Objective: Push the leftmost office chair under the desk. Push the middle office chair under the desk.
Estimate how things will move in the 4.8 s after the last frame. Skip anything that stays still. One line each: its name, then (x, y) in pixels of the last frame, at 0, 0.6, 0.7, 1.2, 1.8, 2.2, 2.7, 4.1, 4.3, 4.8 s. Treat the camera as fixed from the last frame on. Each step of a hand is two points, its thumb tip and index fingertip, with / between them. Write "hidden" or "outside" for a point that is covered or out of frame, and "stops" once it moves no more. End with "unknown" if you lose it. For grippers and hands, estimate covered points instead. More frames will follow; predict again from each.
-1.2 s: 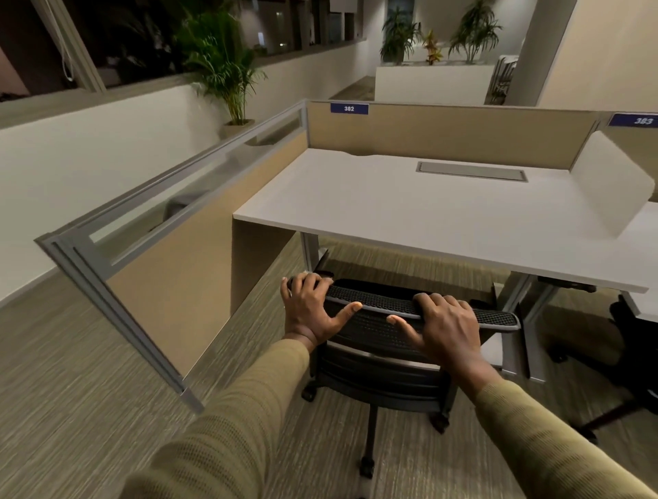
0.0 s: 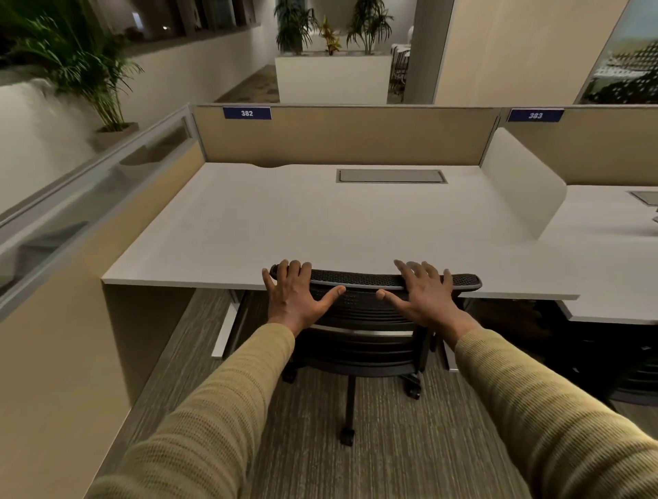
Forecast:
black mesh-back office chair: (627, 365) (627, 365) (627, 365) (627, 365) (627, 365) (627, 365) outside outside outside outside
left hand: (341, 286)/(309, 273) (379, 327)/(339, 295) (391, 340)/(348, 308) (471, 360)/(421, 325) (630, 328)/(586, 293) outside outside outside outside outside
right hand: (379, 292)/(397, 261) (428, 348)/(435, 295) (430, 356)/(434, 300) (500, 397)/(491, 330) outside outside outside outside outside outside

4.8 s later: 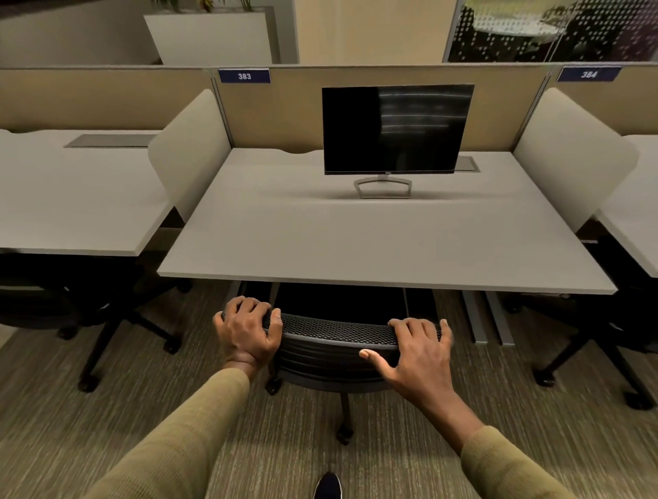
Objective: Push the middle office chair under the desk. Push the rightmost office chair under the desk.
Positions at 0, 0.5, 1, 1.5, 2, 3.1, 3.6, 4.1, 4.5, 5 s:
black mesh-back office chair: (334, 355) (371, 327) (385, 317) (331, 315) stops
black mesh-back office chair: (622, 314) (622, 314) (622, 314) (622, 314) (622, 314) outside outside outside outside outside
left hand: (275, 308)/(270, 314) (327, 274)/(316, 281) (361, 271)/(347, 276) (524, 303)/(490, 272) outside outside outside outside outside outside
right hand: (367, 347)/(393, 327) (407, 299)/(428, 285) (448, 286)/(458, 267) (576, 337)/(578, 291) outside outside outside outside outside outside

